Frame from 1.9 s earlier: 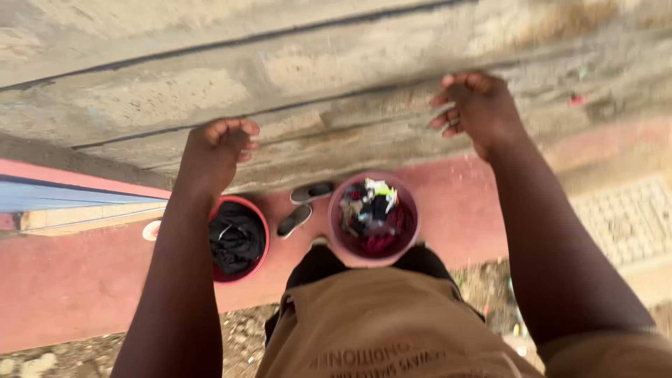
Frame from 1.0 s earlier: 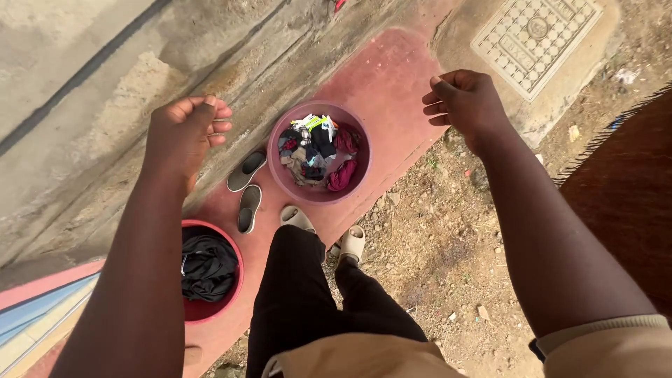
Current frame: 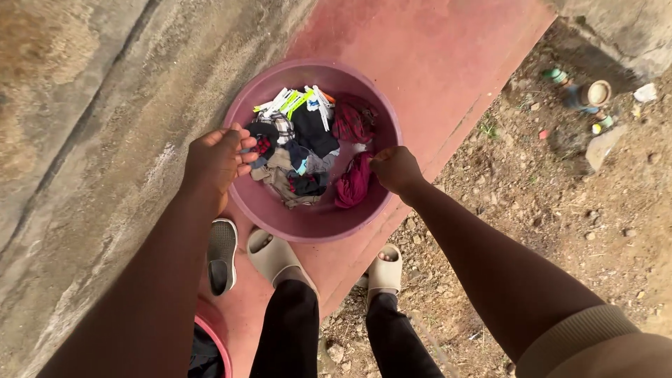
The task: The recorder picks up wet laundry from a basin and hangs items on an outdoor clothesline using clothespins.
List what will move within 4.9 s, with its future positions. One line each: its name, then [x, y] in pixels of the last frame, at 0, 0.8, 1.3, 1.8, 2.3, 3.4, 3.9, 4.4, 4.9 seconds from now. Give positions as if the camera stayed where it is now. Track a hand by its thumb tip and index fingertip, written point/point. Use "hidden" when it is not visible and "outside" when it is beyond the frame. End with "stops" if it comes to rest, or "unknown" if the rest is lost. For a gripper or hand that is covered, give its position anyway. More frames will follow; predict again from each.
magenta garment: [353, 182] [357, 172] [345, 148] [334, 157] [340, 140] [355, 126] [375, 143] [392, 137] [382, 132]
left hand: [237, 127]/[247, 135] [259, 122]/[266, 132] [298, 131]/[300, 150] [323, 145]/[329, 145] [336, 164]/[317, 135] [364, 182]/[362, 168] [348, 159]/[350, 172] [387, 178]/[385, 167] [298, 135]/[362, 146]
right hand: [369, 161]/[375, 171] [344, 194]/[360, 189] [350, 154]/[353, 151] [361, 158]/[349, 155] [342, 163]/[331, 150] [365, 135]/[351, 133] [370, 171]/[361, 164] [368, 144]/[363, 154] [382, 158]/[352, 164]

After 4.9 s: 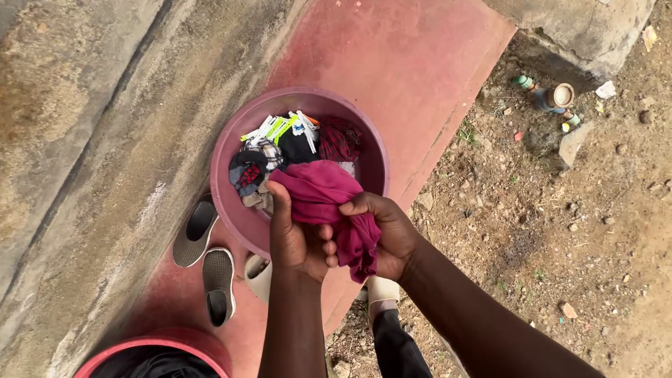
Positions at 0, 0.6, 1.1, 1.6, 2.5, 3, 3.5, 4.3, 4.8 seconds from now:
magenta garment: [331, 202] [305, 209] [293, 190] [302, 200] [286, 200] [310, 191] [321, 212] [292, 202] [329, 184]
left hand: [265, 193]/[326, 196] [297, 189]/[280, 185] [269, 158]/[277, 147] [215, 179]/[269, 154] [267, 179]/[272, 171] [245, 145]/[281, 148] [282, 151]/[283, 146] [269, 173]/[271, 176] [272, 160]/[293, 126]
right hand: [346, 206]/[320, 211] [334, 248]/[335, 231] [307, 228]/[317, 192] [314, 199]/[298, 215] [310, 221]/[315, 199] [307, 202]/[301, 197] [313, 214]/[309, 226] [317, 219]/[318, 198] [335, 195]/[330, 223]

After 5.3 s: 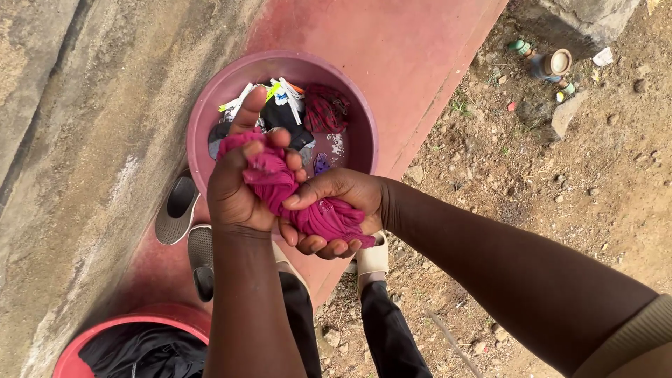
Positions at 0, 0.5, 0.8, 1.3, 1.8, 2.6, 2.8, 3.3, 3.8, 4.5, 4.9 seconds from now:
magenta garment: [289, 194] [276, 185] [262, 182] [274, 172] [296, 169] [271, 161] [279, 153] [292, 132] [213, 172] [210, 134] [198, 121]
left hand: [250, 146]/[258, 107] [255, 132]/[263, 151] [238, 155]/[240, 152] [239, 120]/[241, 134] [254, 144]/[256, 102] [267, 120]/[263, 124] [275, 124]/[272, 127] [290, 90]/[291, 101] [206, 161]/[192, 150] [179, 112]/[185, 99] [160, 96]/[171, 89]
right hand: [292, 202]/[297, 240] [293, 234]/[305, 231] [281, 214]/[289, 168] [282, 211]/[267, 174] [303, 148]/[280, 191] [285, 203]/[294, 202] [291, 174]/[302, 155] [305, 169]/[314, 141] [335, 163]/[330, 156] [338, 152]/[336, 126] [314, 155]/[312, 146]

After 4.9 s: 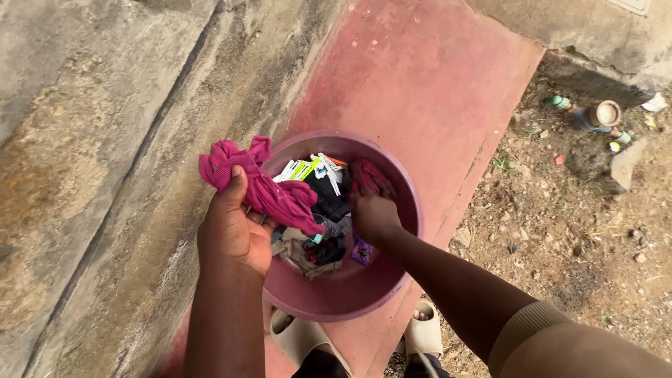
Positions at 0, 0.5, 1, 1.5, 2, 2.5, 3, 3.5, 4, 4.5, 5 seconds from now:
magenta garment: [262, 187] [240, 156] [272, 172] [305, 327] hidden hidden hidden hidden hidden hidden hidden
white clothespin: hidden hidden [367, 183] [451, 246] hidden hidden hidden hidden hidden hidden hidden
left hand: [235, 169]/[242, 161] [212, 137]/[222, 133] [231, 145]/[248, 138] [291, 276]/[329, 176] unknown
right hand: [359, 210]/[356, 202] [341, 190]/[346, 186] [358, 194]/[347, 194] [371, 216]/[389, 234] unknown

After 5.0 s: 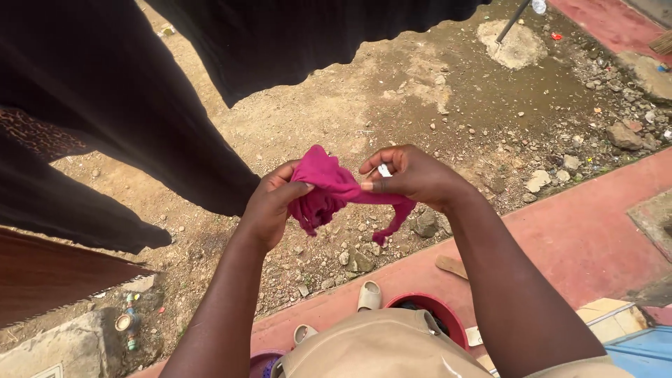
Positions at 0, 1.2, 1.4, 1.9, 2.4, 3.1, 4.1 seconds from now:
magenta garment: [329, 189] [330, 191] [337, 203] [332, 212] [334, 207] [349, 215] [364, 217]
white clothespin: [383, 170] [360, 169] [349, 173] [354, 171] [359, 169] [378, 175] [404, 170]
left hand: [309, 183]/[318, 169] [303, 163]/[308, 158] [308, 157]/[310, 152] [326, 172]/[325, 161] [317, 178]/[329, 166] [322, 221]/[327, 202] [352, 183]/[362, 190]
right hand: [368, 183]/[362, 173] [339, 192]/[349, 184] [332, 194]/[335, 188] [339, 172]/[329, 173] [352, 181]/[343, 163] [352, 190]/[366, 184] [378, 184]/[386, 175]

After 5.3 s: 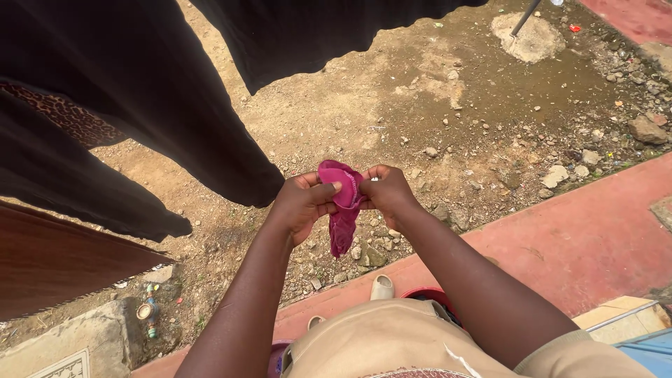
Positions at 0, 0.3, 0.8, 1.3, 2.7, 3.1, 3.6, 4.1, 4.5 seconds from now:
magenta garment: [341, 203] [340, 201] [339, 190] [335, 208] stops
left hand: [336, 182]/[341, 180] [333, 198]/[333, 180] [323, 189]/[329, 175] [321, 190]/[323, 177] [317, 182]/[319, 178] [307, 175]/[313, 174] [259, 183]/[257, 197] [256, 182]/[262, 182] [313, 174]/[309, 189]
right hand: [358, 186]/[360, 181] [364, 177]/[364, 171] [371, 164]/[366, 157] [331, 175]/[330, 176] [322, 180]/[323, 181] stops

